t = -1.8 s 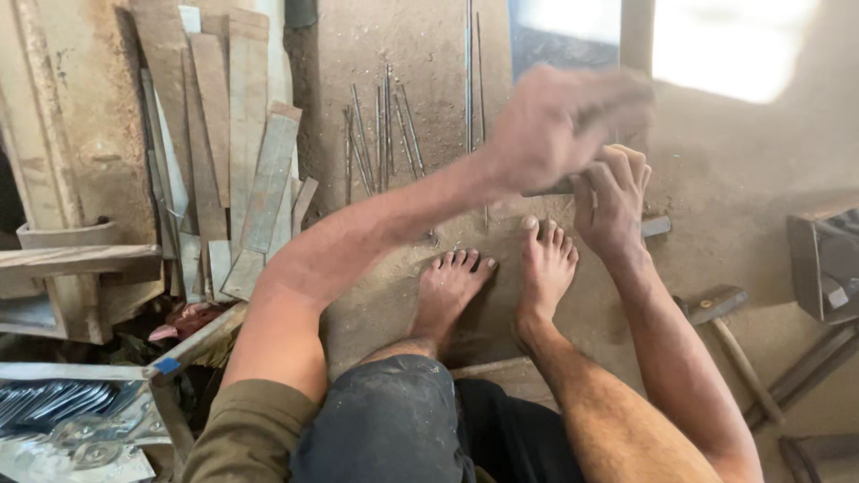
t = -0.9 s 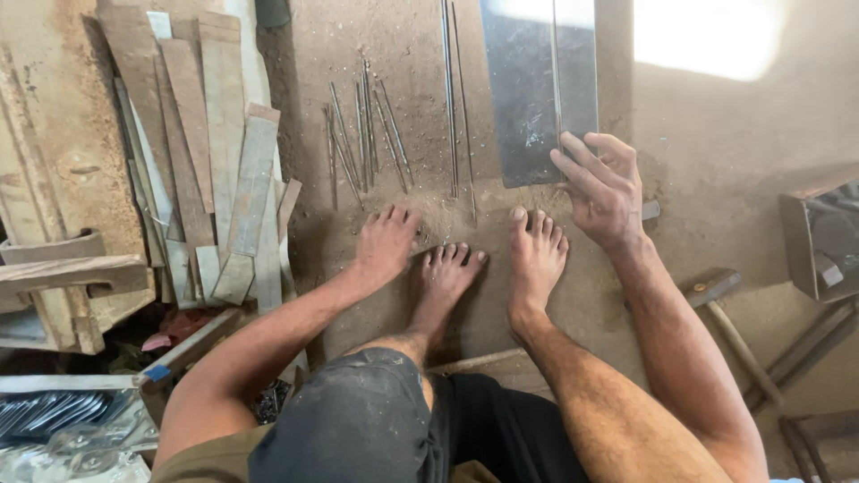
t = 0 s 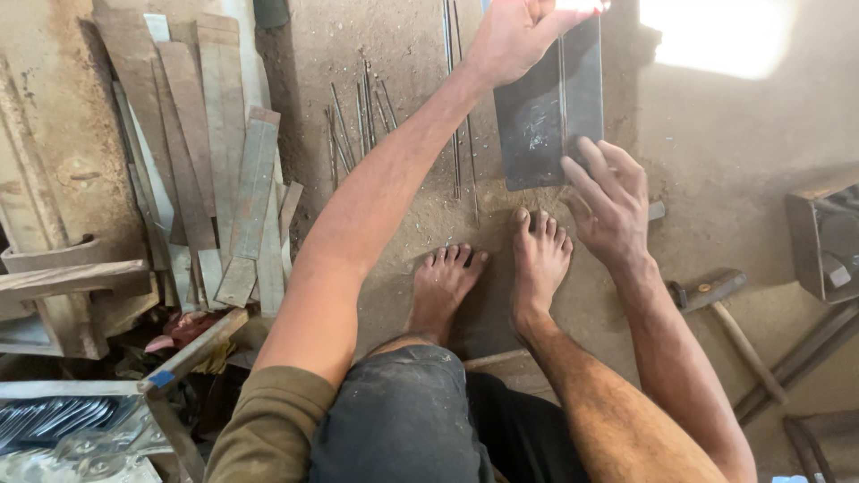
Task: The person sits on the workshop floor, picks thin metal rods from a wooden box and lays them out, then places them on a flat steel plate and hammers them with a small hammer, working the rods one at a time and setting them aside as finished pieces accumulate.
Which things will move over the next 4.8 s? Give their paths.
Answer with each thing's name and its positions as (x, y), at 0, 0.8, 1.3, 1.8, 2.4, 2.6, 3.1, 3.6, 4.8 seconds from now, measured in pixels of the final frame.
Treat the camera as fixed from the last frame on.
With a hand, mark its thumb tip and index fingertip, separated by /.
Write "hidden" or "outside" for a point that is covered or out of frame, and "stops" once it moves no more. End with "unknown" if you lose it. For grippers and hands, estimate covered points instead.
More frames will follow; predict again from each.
short steel chisel: (580, 7) (575, 16) (576, 22) (476, 124) (390, 210) stops
cross-peen hammer with wedge head: (656, 211) (744, 59) (668, 147) (569, 262) stops
pair of long thin metal rods: (562, 83) (562, 109) (562, 109) (562, 109) (537, 219) (530, 248) (522, 224) (517, 245) hidden
left hand: (590, 3)/outside (597, 28)/(607, 2) (597, 32)/(605, 9) unknown
right hand: (570, 198)/(574, 168) (585, 223)/(594, 199) (541, 215)/(546, 194) (638, 211)/(665, 185) (592, 223)/(581, 228) (555, 253)/(553, 252) (552, 221)/(554, 221) (536, 245)/(530, 237) (456, 184)/(472, 187)

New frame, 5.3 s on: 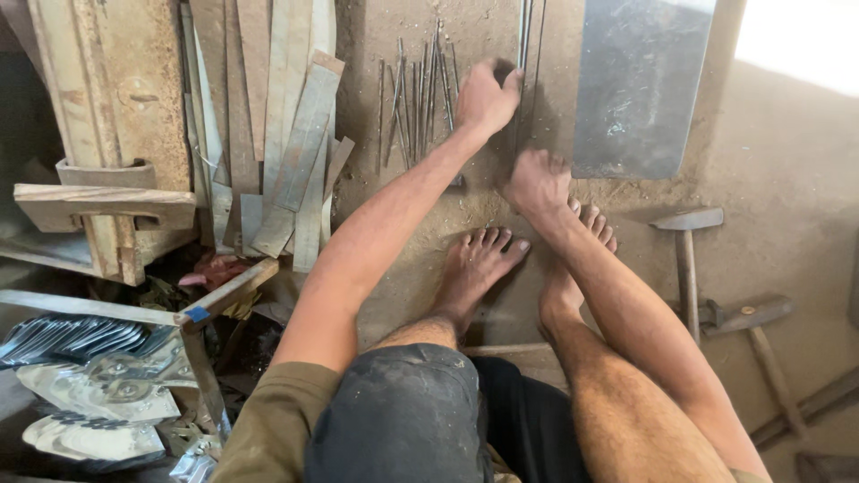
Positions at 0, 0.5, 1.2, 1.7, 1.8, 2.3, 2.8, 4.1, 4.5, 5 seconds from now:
short steel chisel: (456, 181) (456, 181) (456, 181) (475, 171) (479, 169) (498, 160) hidden outside outside (539, 105)
cross-peen hammer with wedge head: (686, 252) (686, 252) (686, 252) (686, 252) (686, 252) (686, 252) (686, 252) hidden (796, 151) (685, 273)
pair of long thin metal rods: (522, 74) (552, 97) (677, 75) (673, 59) (670, 59) (668, 58) (660, 70) (660, 91) stops
left hand: (529, 58)/(519, 55) (549, 68)/(565, 62) outside/(680, 4) (473, 187)/(475, 158) (443, 189)/(454, 164) (500, 142)/(501, 146) outside (723, 9)/outside (724, 1)/outside (553, 116)/(555, 117)
right hand: (494, 174)/(521, 164) (540, 206)/(540, 197) (634, 191)/(646, 149) (620, 186)/(634, 141) (620, 187)/(634, 142) (617, 183)/(633, 143) (619, 183)/(630, 142) (575, 232)/(578, 209) (594, 217)/(596, 194) (628, 112)/(628, 94)

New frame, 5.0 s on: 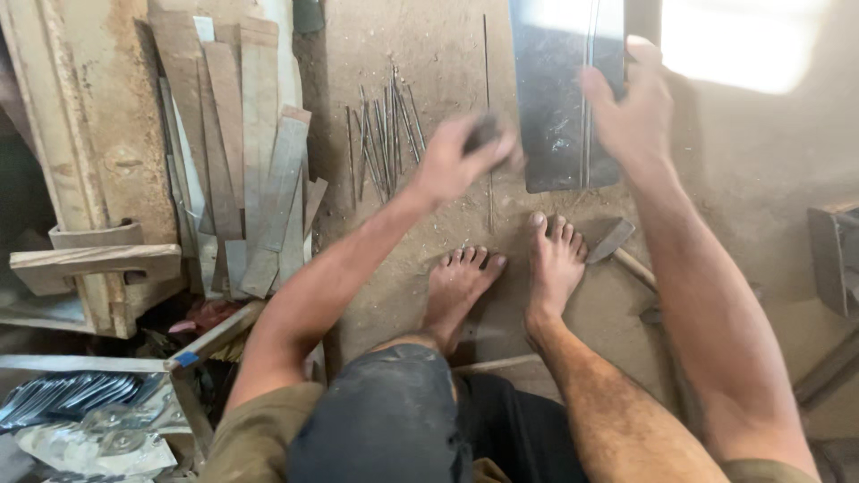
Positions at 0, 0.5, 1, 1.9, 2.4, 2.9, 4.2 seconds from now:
short steel chisel: (483, 134) (407, 226) (407, 226) (407, 226) (407, 226) (407, 226) hidden
pair of long thin metal rods: (588, 101) (547, 255) (549, 189) (457, 157) hidden hidden hidden
single long dark metal rod: (487, 97) (487, 97) (487, 97) (487, 97) (486, 113) (570, 136) (580, 102)
left hand: (501, 142)/(504, 142) (515, 248)/(539, 229) (538, 215)/(537, 194) (433, 170)/(468, 189) (413, 157)/(373, 130) (569, 95)/(552, 102) (582, 15)/(594, 26)
right hand: (569, 131)/(567, 115) (569, 261)/(562, 258) (551, 203)/(550, 182) (481, 224)/(484, 186) (482, 211)/(499, 211) (567, 204)/(570, 176) (575, 198)/(578, 162)

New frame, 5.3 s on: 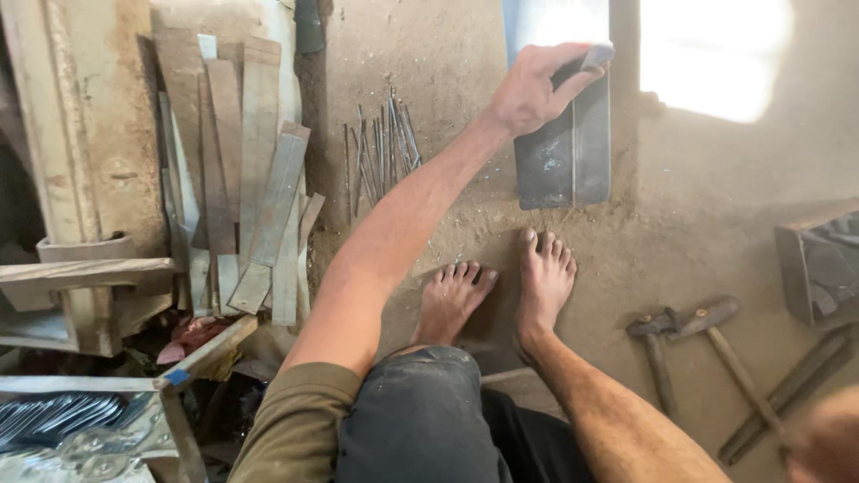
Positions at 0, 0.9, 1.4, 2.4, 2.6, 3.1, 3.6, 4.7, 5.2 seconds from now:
short steel chisel: (584, 62) (481, 156) (415, 251) stops
cross-peen hammer with wedge head: (652, 296) (652, 296) (652, 296) (652, 296) (622, 272) (720, 324) stops
small dark-headed hammer: (652, 345) (652, 345) (652, 345) (652, 345) (652, 345) (652, 345) (652, 345) (635, 315) (599, 246)
oval iron ring: hidden hidden hidden hidden hidden hidden (805, 260) (542, 172) (542, 172)
single long dark metal rod: (573, 141) (547, 211) (533, 248) hidden hidden hidden hidden hidden hidden
bunch of short metal rods: (383, 148) (383, 148) (383, 148) (388, 147) (417, 125) (431, 130) (429, 138) (434, 150) (445, 158)
left hand: (603, 70)/(615, 42) (505, 167)/(508, 159) (507, 248)/(514, 235) (430, 175)/(358, 145) (438, 182)/(406, 130) (418, 158)/(410, 132) (419, 160)/(404, 145) (420, 162)/(419, 153) (464, 121)/(475, 113)
right hand: (533, 252)/(535, 227) (577, 100)/(616, 70) (547, 255)/(545, 249) (595, 273)/(627, 242) (621, 288)/(635, 272) (832, 302)/(852, 296) (785, 275)/(796, 275) (531, 249)/(535, 242) (610, 271)/(624, 260)

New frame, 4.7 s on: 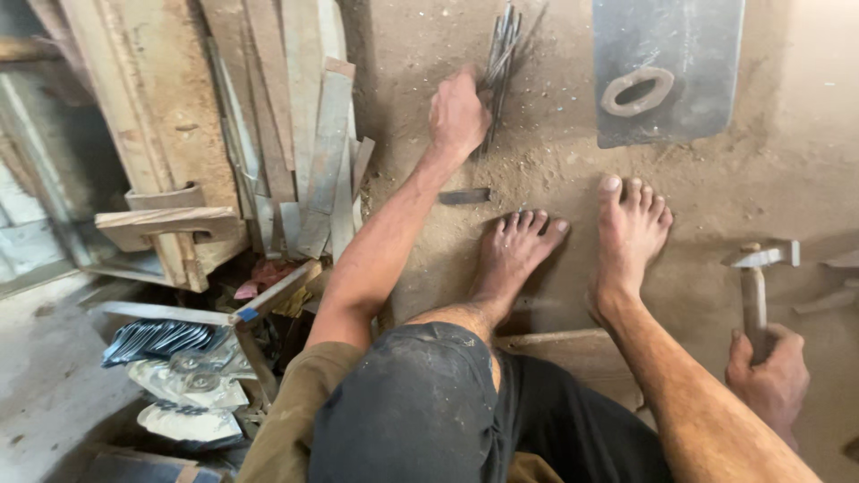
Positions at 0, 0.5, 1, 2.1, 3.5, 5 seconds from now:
small dark-headed hammer: (756, 279) (715, 189) (702, 182) hidden (719, 198) (766, 132)
oval iron ring: (638, 91) (638, 91) (638, 91) (656, 98) (667, 82) (667, 82)
bunch of short metal rods: (499, 74) (495, 95) stops
few short metal rods: hidden hidden (623, 53) (625, 45) hidden (674, 76)
left hand: (483, 92)/(482, 79) (531, 28)/(546, 14) (615, 35)/(632, 20) (642, 74)/(643, 38) unknown
right hand: (618, 194)/(624, 185) (727, 223)/(750, 209) (665, 160)/(679, 132) (645, 122)/(678, 74) (713, 215)/(740, 194) (668, 211)/(676, 209)

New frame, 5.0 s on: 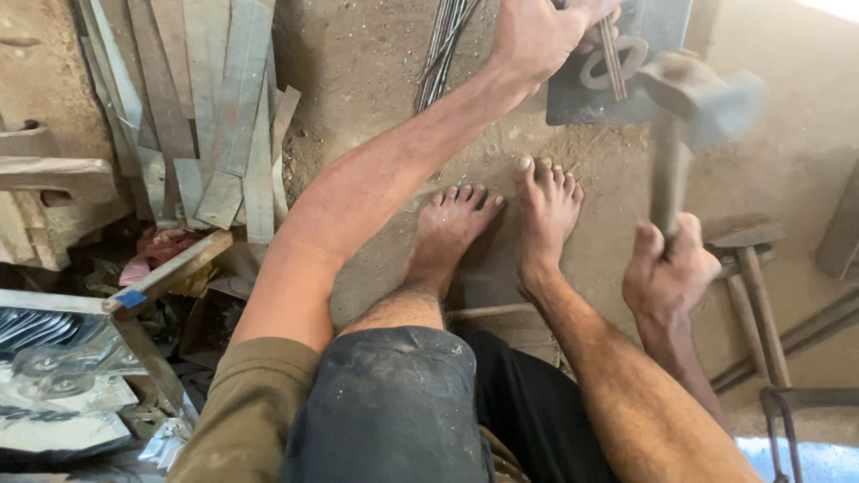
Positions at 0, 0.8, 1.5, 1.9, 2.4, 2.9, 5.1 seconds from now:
small dark-headed hammer: (682, 121) (755, 287) (700, 185) (661, 100) (780, 351) (683, 89) (669, 144)
left hand: (613, 0)/(611, 10) outside/(616, 0) outside/(611, 0) outside/(591, 16) outside/(593, 28) (619, 3)/(591, 15) unknown
right hand: (594, 190)/(601, 188) (532, 190)/(530, 163) (533, 183)/(532, 158) (531, 187)/(530, 158) (549, 181)/(553, 160) (613, 199)/(622, 174) (653, 210)/(662, 230)

